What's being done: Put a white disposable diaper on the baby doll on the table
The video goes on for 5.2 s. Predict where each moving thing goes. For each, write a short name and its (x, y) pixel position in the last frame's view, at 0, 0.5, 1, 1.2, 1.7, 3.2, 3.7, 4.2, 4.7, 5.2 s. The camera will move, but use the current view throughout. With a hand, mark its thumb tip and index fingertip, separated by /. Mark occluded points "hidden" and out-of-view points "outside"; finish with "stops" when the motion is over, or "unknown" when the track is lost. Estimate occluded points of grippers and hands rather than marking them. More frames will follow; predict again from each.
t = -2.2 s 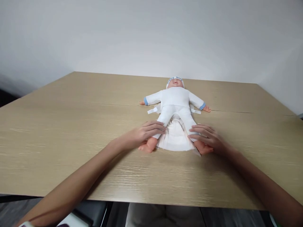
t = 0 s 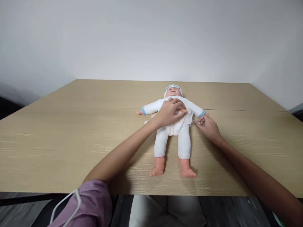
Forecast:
white disposable diaper: (175, 125) (175, 125) (174, 126) (174, 123) (171, 124) (172, 120) (174, 121) (174, 122) stops
left hand: (185, 111)/(184, 111) (189, 122)/(187, 112) (187, 123)/(185, 108) (181, 115)/(182, 103) (155, 122)/(149, 122) (167, 130)/(166, 132) (172, 134)/(164, 136) (170, 134)/(168, 135) (169, 133)/(163, 127) (170, 132)/(168, 132)
right hand: (194, 121)/(200, 123) (193, 122)/(202, 127) (178, 109)/(182, 112) (184, 116)/(182, 114) (161, 115)/(164, 112) (174, 128)/(173, 128) (177, 136)/(180, 138) (176, 140)/(176, 137) (178, 136)/(182, 133) (178, 136)/(179, 135)

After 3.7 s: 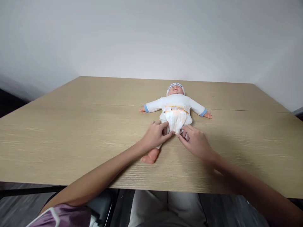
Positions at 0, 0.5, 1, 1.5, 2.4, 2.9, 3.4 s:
baby doll in white outfit: (176, 108) (176, 108) (176, 108) (176, 108) (175, 109) (183, 120) outside
white disposable diaper: (176, 119) (176, 119) (176, 120) (176, 122) (178, 121) (187, 133) outside
left hand: (174, 132)/(166, 133) (172, 131)/(170, 132) (172, 131)/(166, 124) (173, 130)/(170, 129) (157, 111)/(153, 106) (162, 116)/(156, 111) outside
right hand: (179, 133)/(182, 136) (178, 138)/(178, 135) (181, 133)/(184, 130) (181, 133)/(182, 133) (197, 115)/(200, 107) (198, 113)/(196, 109) (223, 209)/(201, 192)

